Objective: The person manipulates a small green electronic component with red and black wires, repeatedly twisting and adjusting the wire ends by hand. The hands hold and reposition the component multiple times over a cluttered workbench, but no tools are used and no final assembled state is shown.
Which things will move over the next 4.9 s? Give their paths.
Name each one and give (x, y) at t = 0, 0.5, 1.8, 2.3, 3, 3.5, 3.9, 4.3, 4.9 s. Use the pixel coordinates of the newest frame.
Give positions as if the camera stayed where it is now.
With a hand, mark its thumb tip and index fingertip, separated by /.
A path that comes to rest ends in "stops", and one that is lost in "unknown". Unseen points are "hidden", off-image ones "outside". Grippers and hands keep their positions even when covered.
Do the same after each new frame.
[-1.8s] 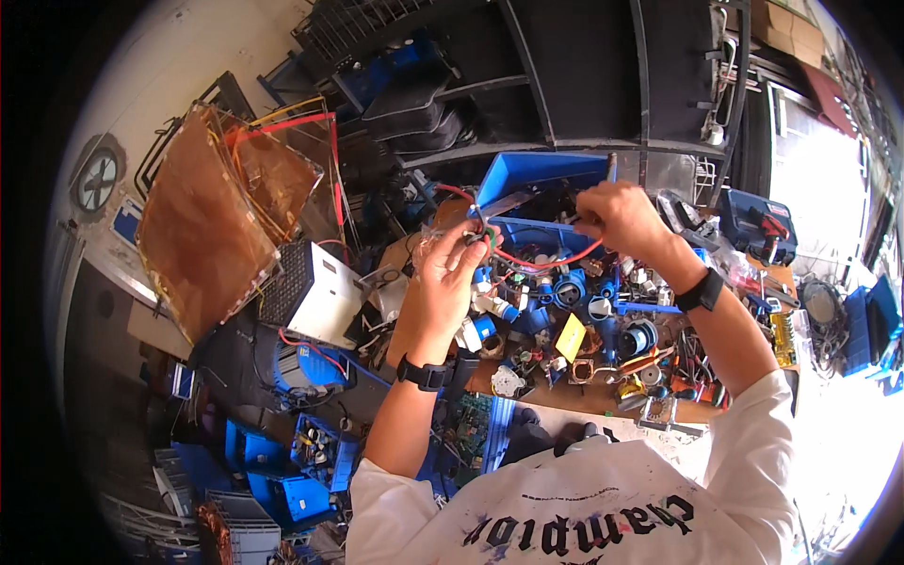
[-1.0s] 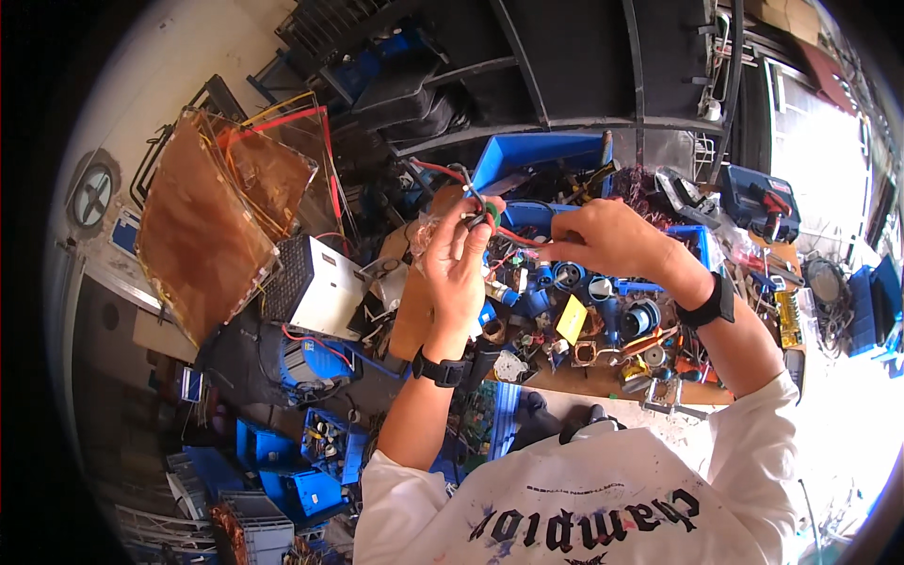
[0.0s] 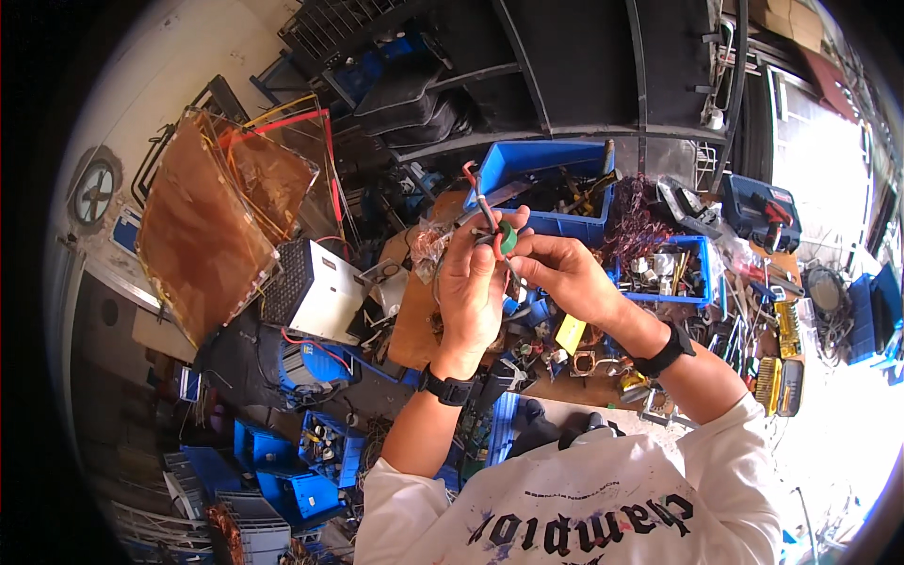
green ring core with red and gray wires: (504, 239) (509, 245) (506, 239) (519, 245) (504, 246) (513, 244) (485, 240) (512, 249) (513, 250)
left hand: (480, 249)/(495, 209) (485, 261)/(504, 217) (486, 251)/(499, 211) (498, 255)/(516, 220) (489, 259)/(503, 219) (507, 256)/(496, 226) (493, 247)/(479, 223) (509, 260)/(500, 234) (508, 267)/(503, 238)
right hand: (514, 262)/(506, 263) (521, 251)/(517, 241) (551, 262)/(546, 252) (528, 256)/(527, 249) (529, 260)/(528, 248) (528, 229)/(527, 236) (565, 202)/(553, 229) (532, 231)/(529, 248) (540, 244)/(541, 210)

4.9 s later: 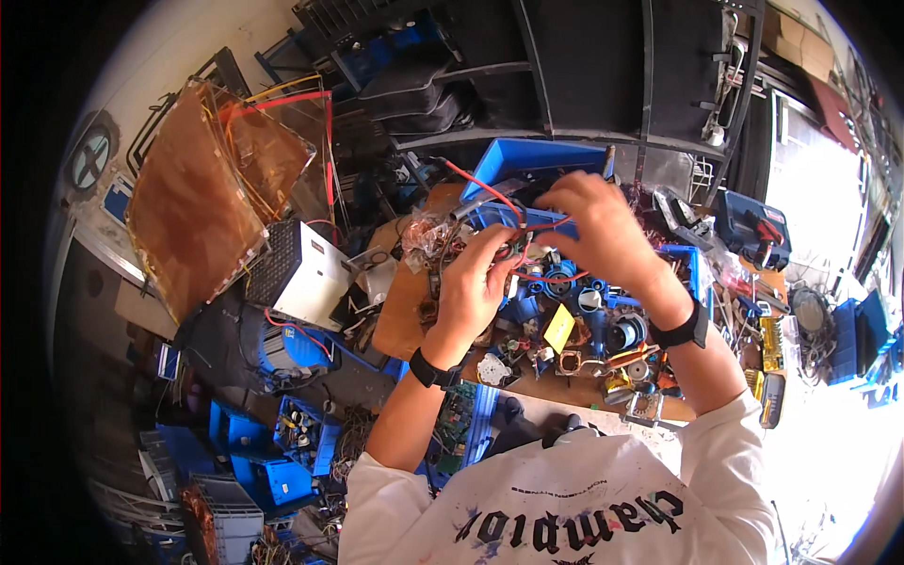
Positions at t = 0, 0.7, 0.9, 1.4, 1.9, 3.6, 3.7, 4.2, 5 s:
green ring core with red and gray wires: (518, 240) (501, 240) (511, 239) (490, 236) (520, 242) (481, 230) (479, 228) (475, 223) (508, 232)
left hand: (512, 256)/(510, 227) (497, 255)/(492, 230) (510, 257)/(506, 227) (496, 251)/(486, 225) (522, 252)/(514, 230) (466, 215)/(475, 215) (457, 213)/(477, 214) (450, 214)/(468, 206) (509, 244)/(494, 216)
right hand: (546, 236)/(550, 203) (555, 227)/(553, 190) (525, 242)/(518, 206) (549, 208)/(562, 206) (536, 245)/(538, 238) (509, 252)/(515, 246) (515, 250)/(521, 243) (508, 245)/(521, 242) (516, 247)/(512, 248)

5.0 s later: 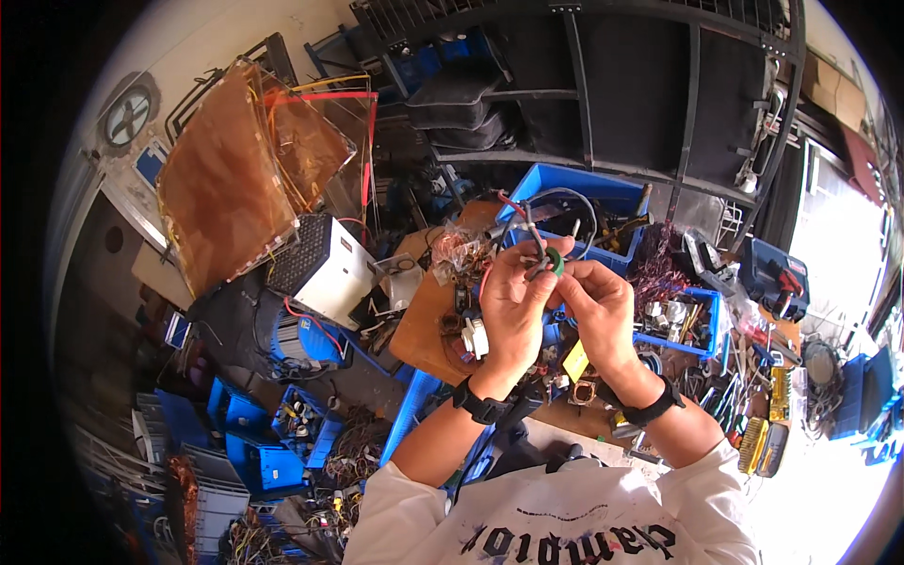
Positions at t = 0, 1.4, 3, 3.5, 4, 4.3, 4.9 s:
green ring core with red and gray wires: (552, 261) (567, 272) (552, 254) (562, 247) (556, 256) (537, 258) (495, 237)
left hand: (553, 274)/(542, 244) (577, 293)/(556, 255) (563, 260)/(543, 229) (551, 269)/(552, 237) (556, 277)/(550, 237) (544, 272)/(535, 239) (506, 247)/(491, 222)
right hand: (557, 276)/(553, 277) (561, 293)/(561, 287) (568, 266)/(577, 253) (558, 270)/(573, 268) (564, 258)/(567, 269) (556, 248)/(552, 258) (526, 210)/(520, 234)

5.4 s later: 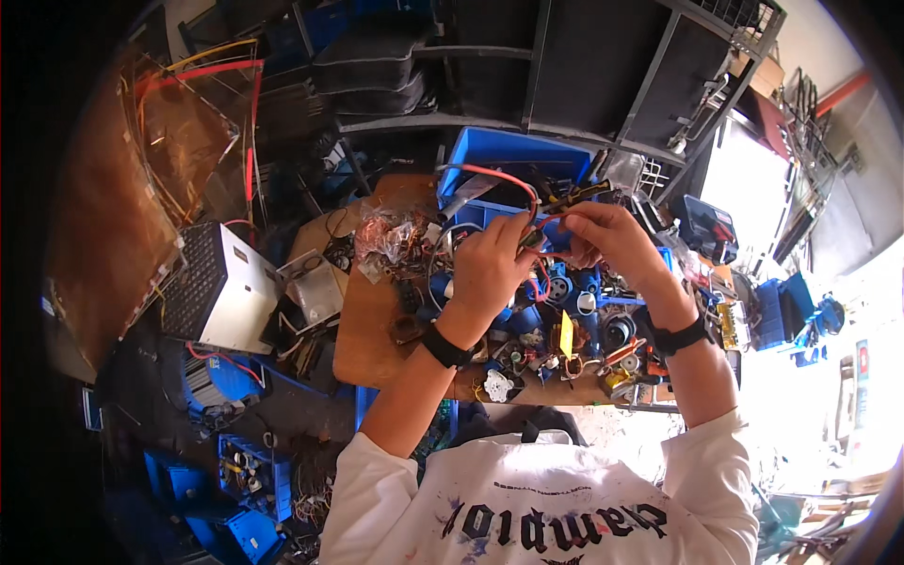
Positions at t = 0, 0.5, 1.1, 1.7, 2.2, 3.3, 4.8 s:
green ring core with red and gray wires: (533, 236) (533, 237) (513, 224) (532, 232) (474, 222) (496, 230) (496, 230)
left hand: (535, 247)/(525, 217) (539, 244)/(532, 222) (527, 225)/(513, 204) (535, 236)/(531, 214) (486, 225)/(479, 201) (505, 235)/(500, 206) (499, 231)/(505, 203)
right hand: (571, 212)/(561, 224) (584, 217)/(583, 211) (636, 190)/(634, 197) (559, 228)/(564, 220) (643, 204)/(638, 224) (524, 236)/(529, 229) (512, 239)/(529, 230)

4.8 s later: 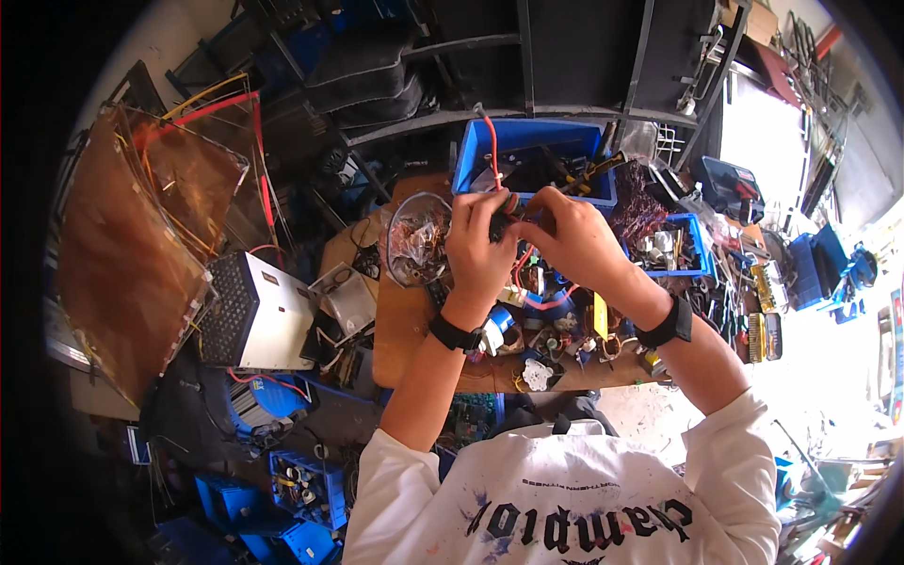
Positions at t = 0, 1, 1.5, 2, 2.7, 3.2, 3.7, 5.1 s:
green ring core with red and gray wires: (503, 220) (523, 207) (538, 218) (546, 223) (564, 229) (570, 224) (566, 230) (565, 237)
left hand: (507, 221)/(506, 192) (531, 222)/(507, 193) (550, 241)/(532, 197) (542, 239)/(544, 190) (560, 252)/(563, 202) (583, 243)/(575, 197) (572, 245)/(575, 205) (577, 251)/(577, 213)
right hand: (520, 227)/(538, 215) (546, 225)/(546, 219) (558, 228)/(555, 220) (570, 234)/(565, 225) (569, 251)/(573, 242) (583, 241)/(588, 231) (592, 241)/(594, 232) (588, 236)/(584, 229)

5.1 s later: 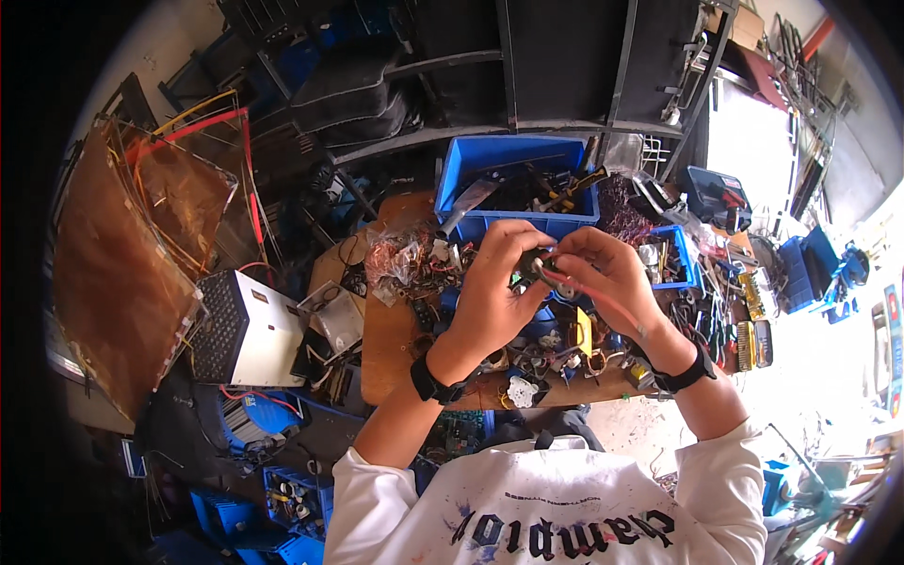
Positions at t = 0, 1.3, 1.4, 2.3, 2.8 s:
green ring core with red and gray wires: (537, 264) (541, 252) (541, 248) (552, 250) (541, 239)
left hand: (549, 278)/(548, 240) (568, 263)/(551, 235) (567, 262)/(550, 236) (570, 269)/(561, 236) (553, 257)/(543, 228)
right hand: (560, 262)/(557, 255) (581, 231)/(574, 235) (588, 228)/(578, 237) (564, 242)/(571, 249) (585, 219)/(582, 235)

